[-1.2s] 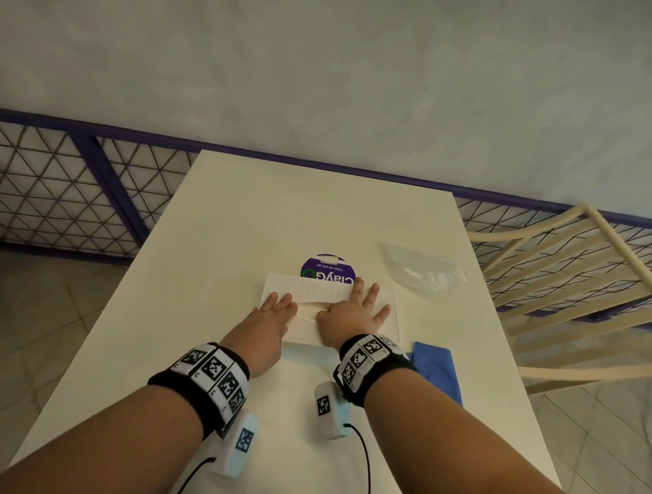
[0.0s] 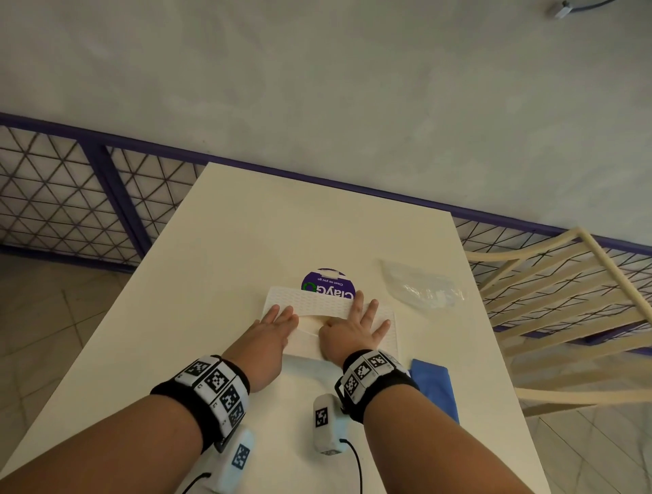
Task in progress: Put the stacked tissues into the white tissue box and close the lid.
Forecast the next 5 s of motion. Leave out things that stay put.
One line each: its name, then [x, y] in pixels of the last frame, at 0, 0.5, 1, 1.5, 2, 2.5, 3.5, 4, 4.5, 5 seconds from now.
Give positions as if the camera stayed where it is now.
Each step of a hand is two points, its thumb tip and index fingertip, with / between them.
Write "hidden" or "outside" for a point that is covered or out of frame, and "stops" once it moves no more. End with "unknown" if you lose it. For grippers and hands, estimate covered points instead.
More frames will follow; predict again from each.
white tissue box: [328, 325] [328, 325] [328, 325] [328, 325] [328, 325] [328, 325] [328, 325] [328, 325] [330, 330] [326, 302]
white tissue: [311, 323] [311, 323] [311, 323] [311, 323] [307, 325] [310, 325] [321, 328] [316, 322] [334, 327] [331, 298]
left hand: [276, 337]/[297, 310] [277, 337]/[295, 311] [273, 341]/[297, 311] [269, 347]/[297, 310] [267, 349]/[298, 309] [276, 340]/[297, 309] [276, 350]/[290, 308] [278, 345]/[289, 309] [274, 366]/[278, 357] [265, 328]/[276, 320]
right hand: [331, 328]/[326, 323] [334, 331]/[326, 312] [328, 334]/[334, 331] [312, 328]/[319, 339] [311, 326]/[313, 322] [320, 325]/[319, 325] [342, 323]/[333, 325] [332, 311]/[323, 304] [386, 373]/[389, 350] [374, 336]/[380, 329]

